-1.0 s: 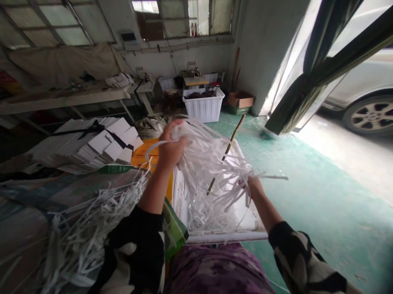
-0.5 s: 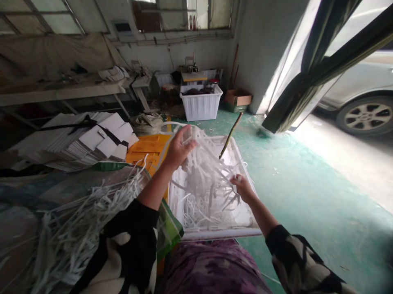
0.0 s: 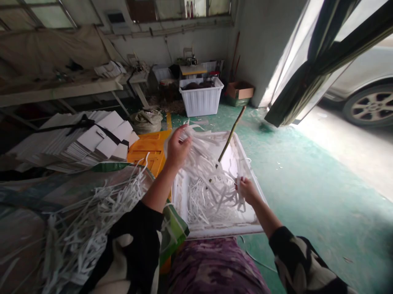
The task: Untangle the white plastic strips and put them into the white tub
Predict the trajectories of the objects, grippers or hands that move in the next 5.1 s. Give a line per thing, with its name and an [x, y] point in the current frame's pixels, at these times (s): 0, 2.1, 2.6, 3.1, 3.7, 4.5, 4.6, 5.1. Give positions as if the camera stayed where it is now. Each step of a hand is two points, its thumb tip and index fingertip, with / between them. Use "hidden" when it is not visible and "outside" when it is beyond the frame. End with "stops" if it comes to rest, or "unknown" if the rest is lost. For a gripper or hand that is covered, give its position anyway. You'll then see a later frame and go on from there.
tangled bunch of white plastic strips: [210, 170] [212, 182] [215, 184] [212, 181] [212, 185] stops
left hand: [199, 145]/[197, 131] [207, 185]/[206, 188] [217, 185]/[217, 189] [193, 177]/[190, 179] [194, 181]/[192, 183] [194, 183]/[193, 183] stops
right hand: [231, 175]/[233, 177] [221, 186]/[222, 186] [218, 186]/[217, 191] [226, 187]/[227, 191] [228, 191]/[228, 194] [234, 193]/[234, 197] stops

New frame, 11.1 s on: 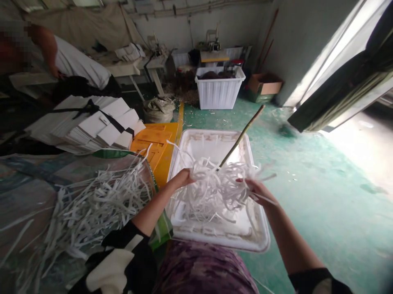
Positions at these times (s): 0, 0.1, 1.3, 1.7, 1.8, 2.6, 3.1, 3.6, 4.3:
tangled bunch of white plastic strips: [216, 188] [215, 190] [214, 199] [218, 208] stops
wavy white plastic strip: hidden hidden [235, 241] [235, 241] [235, 241] [235, 241] [240, 236] [244, 260] outside
left hand: [197, 176]/[198, 175] [196, 174]/[198, 173] [199, 195]/[200, 189] [207, 209]/[205, 198] [210, 213]/[207, 199] [236, 270]/[236, 270] [236, 251]/[235, 250] [250, 276]/[247, 273] outside
right hand: [245, 181]/[240, 184] [244, 182]/[240, 183] [247, 198]/[246, 201] [266, 226]/[262, 214] [274, 237]/[268, 228] outside outside unknown

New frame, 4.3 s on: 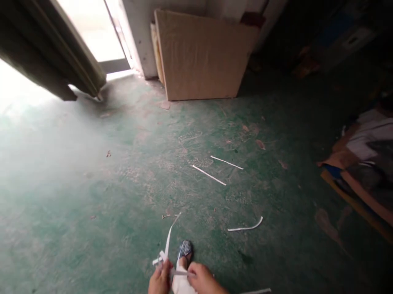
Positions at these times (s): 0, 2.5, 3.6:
hooked white plastic strip: [247, 228] [312, 255] hidden
left hand: [170, 253]/[173, 265] [276, 202]/[269, 200] unknown
right hand: [197, 267]/[194, 272] [291, 256]/[279, 256] unknown

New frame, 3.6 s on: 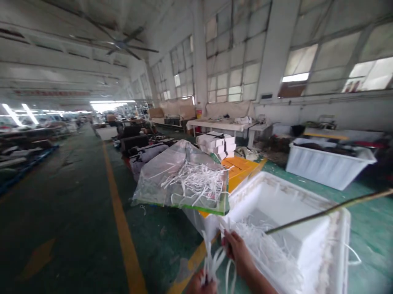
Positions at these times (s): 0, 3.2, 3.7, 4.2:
handful of white plastic strips: [195, 178] [186, 147] [195, 141] [190, 150]
left hand: [229, 265]/[226, 267] [182, 158]/[181, 158] [189, 147]/[190, 146] [191, 147]/[191, 148]

